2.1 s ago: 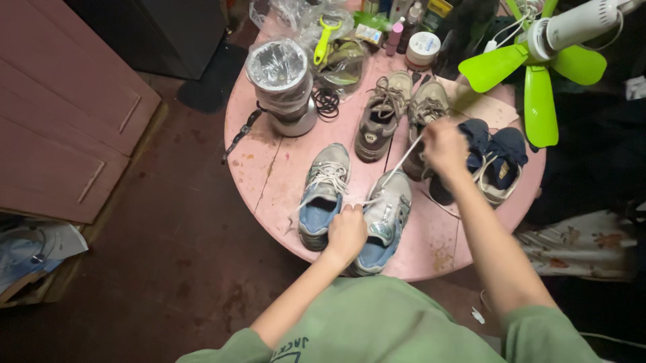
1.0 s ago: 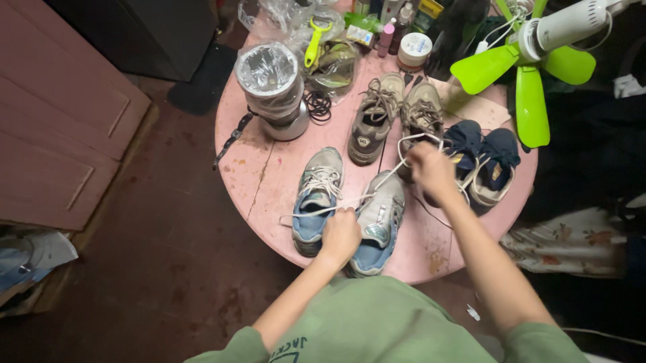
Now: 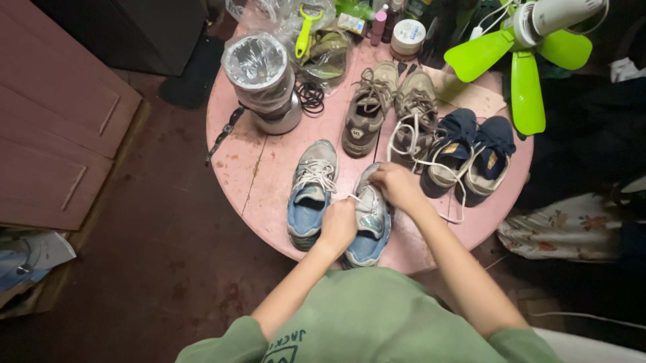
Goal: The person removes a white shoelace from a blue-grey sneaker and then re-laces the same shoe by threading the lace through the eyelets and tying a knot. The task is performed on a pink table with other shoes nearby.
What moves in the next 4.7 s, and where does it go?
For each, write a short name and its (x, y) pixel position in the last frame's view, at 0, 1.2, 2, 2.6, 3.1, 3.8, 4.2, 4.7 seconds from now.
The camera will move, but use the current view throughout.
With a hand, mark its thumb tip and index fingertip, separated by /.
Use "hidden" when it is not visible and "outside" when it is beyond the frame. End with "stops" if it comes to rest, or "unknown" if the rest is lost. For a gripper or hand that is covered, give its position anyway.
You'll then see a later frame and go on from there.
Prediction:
left hand: (348, 211)/(351, 205) (360, 176)/(359, 176) (350, 161)/(341, 149) (363, 176)/(357, 174) (356, 172)/(351, 171) (333, 141)/(329, 141) (369, 145)/(366, 144) (394, 198)/(397, 191)
right hand: (378, 184)/(372, 181) (371, 191)/(374, 186) (360, 190)/(365, 176) (363, 186)/(365, 178) (362, 184)/(364, 178) (376, 181)/(382, 173) (407, 176)/(414, 161) (430, 168)/(445, 155)

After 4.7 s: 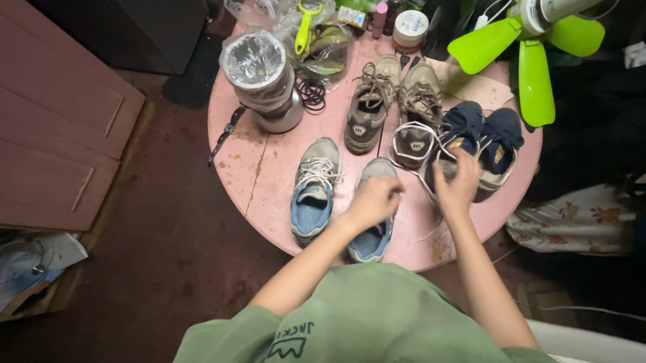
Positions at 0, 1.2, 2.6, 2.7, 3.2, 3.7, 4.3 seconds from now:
blue-grey sneaker: (374, 216) (378, 214) (395, 218) stops
blue-grey sneaker: (315, 191) (315, 191) (319, 192) (322, 194) (339, 208) stops
white shoelace: (422, 157) (444, 216) stops
white shoelace: (317, 173) (317, 173) (317, 173) (317, 173) (317, 173) (318, 192) (327, 181)
left hand: (398, 196)/(401, 190) (383, 201)/(384, 191) (309, 208)/(304, 178) (306, 210)/(310, 180) (330, 215)/(322, 191) (337, 189)/(337, 183) (317, 179)/(319, 180)
right hand: (436, 165)/(451, 152) (391, 222)/(413, 194) (421, 217)/(436, 185) (418, 216)/(437, 185) (412, 205)/(427, 181) (360, 198)/(363, 195) (366, 196)/(370, 195)

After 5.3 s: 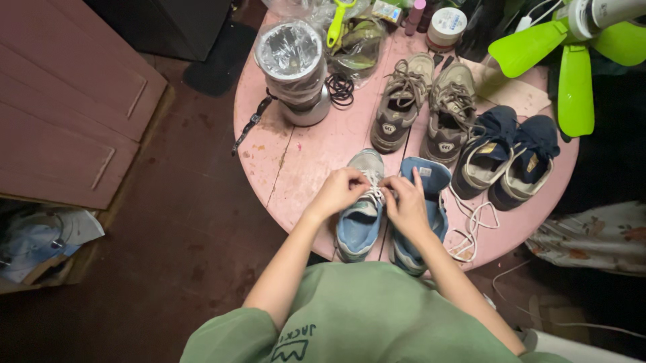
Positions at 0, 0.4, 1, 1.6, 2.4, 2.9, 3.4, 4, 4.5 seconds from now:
white shoelace: (371, 188) (359, 185) (355, 186) (348, 188) (357, 190) (359, 188) (358, 186) (356, 187) (337, 189)
left hand: (366, 188)/(366, 184) (331, 163)/(330, 162) (362, 186)/(365, 179) (303, 185)/(300, 177) (356, 203)/(355, 194) (354, 191)/(352, 185) (317, 172)/(320, 174) (263, 180)/(269, 182) (352, 223)/(333, 207)
right hand: (384, 190)/(383, 188) (390, 187)/(391, 186) (371, 181)/(366, 179) (373, 198)/(376, 192) (371, 201)/(376, 200) (379, 193)/(379, 190) (465, 166)/(464, 170) (514, 176)/(529, 173) (357, 202)/(359, 193)

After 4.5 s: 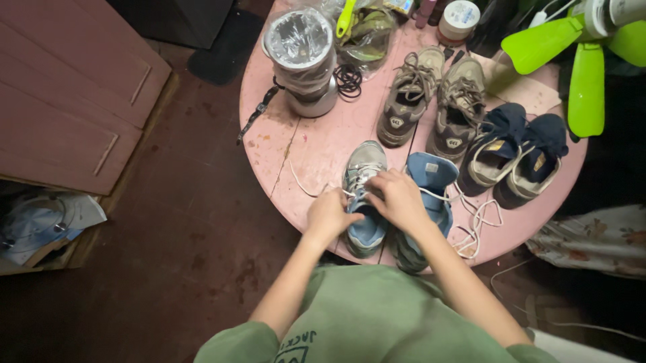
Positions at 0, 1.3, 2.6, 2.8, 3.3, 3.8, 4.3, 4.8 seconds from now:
white shoelace: (361, 182) (364, 180) (375, 178) (379, 178) (390, 177) stops
left hand: (360, 218)/(342, 202) (348, 206)/(347, 198) (355, 205)/(356, 183) (355, 206)/(355, 179) (367, 198)/(370, 178) (379, 187)/(384, 181) (381, 189)/(383, 183) (385, 190)/(380, 187)
right hand: (368, 198)/(370, 188) (369, 194)/(370, 188) (383, 182)/(387, 177) (404, 171)/(407, 168) (439, 161)/(450, 149) (388, 199)/(394, 194) (388, 196)/(394, 193) (393, 205)/(398, 185)

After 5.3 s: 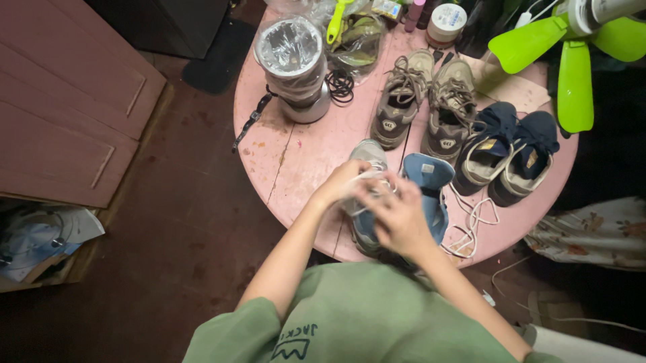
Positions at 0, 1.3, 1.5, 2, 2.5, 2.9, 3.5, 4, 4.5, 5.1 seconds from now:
white shoelace: (374, 177) (378, 178) (379, 180) (363, 180) (377, 182) (378, 179) (364, 177) (356, 182) (364, 176) (364, 187)
left hand: (374, 182)/(368, 182) (369, 187)/(367, 176) (384, 196)/(382, 188) (334, 173)/(333, 168) (384, 196)/(382, 189) (378, 195)/(380, 189) (331, 163)/(320, 148) (360, 204)/(352, 189) (349, 204)/(349, 194) (356, 206)/(359, 192)
right hand: (380, 220)/(360, 192) (391, 196)/(399, 196) (390, 196)/(398, 195) (392, 198)/(399, 198) (390, 198)/(396, 195) (390, 198)/(396, 197) (386, 190)/(388, 182) (368, 185)/(365, 178) (390, 159)/(388, 153) (378, 184)/(371, 178)

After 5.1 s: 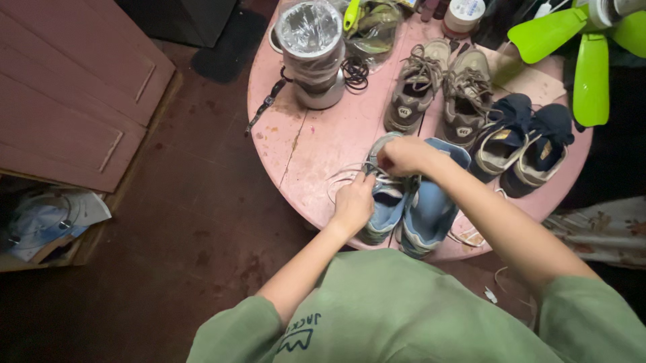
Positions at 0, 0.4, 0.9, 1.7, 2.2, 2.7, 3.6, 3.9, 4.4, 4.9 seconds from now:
white shoelace: (378, 175) (384, 171) (393, 166) (387, 163) (405, 155) (396, 168) (405, 162) (411, 163) (416, 159) (408, 159)
left hand: (368, 194)/(372, 180) (369, 193)/(371, 183) (369, 195)/(371, 184) (370, 194)/(371, 184) (371, 195)/(372, 183) (389, 162)/(395, 158) (386, 145)/(385, 140) (405, 153)/(410, 151) (397, 164)/(402, 159) (405, 135)/(415, 129)
right hand: (391, 173)/(385, 166) (392, 158)/(391, 154) (416, 128)/(412, 111) (396, 133)/(391, 126) (461, 51)/(463, 50) (476, 85)/(501, 62) (394, 191)/(400, 189) stops

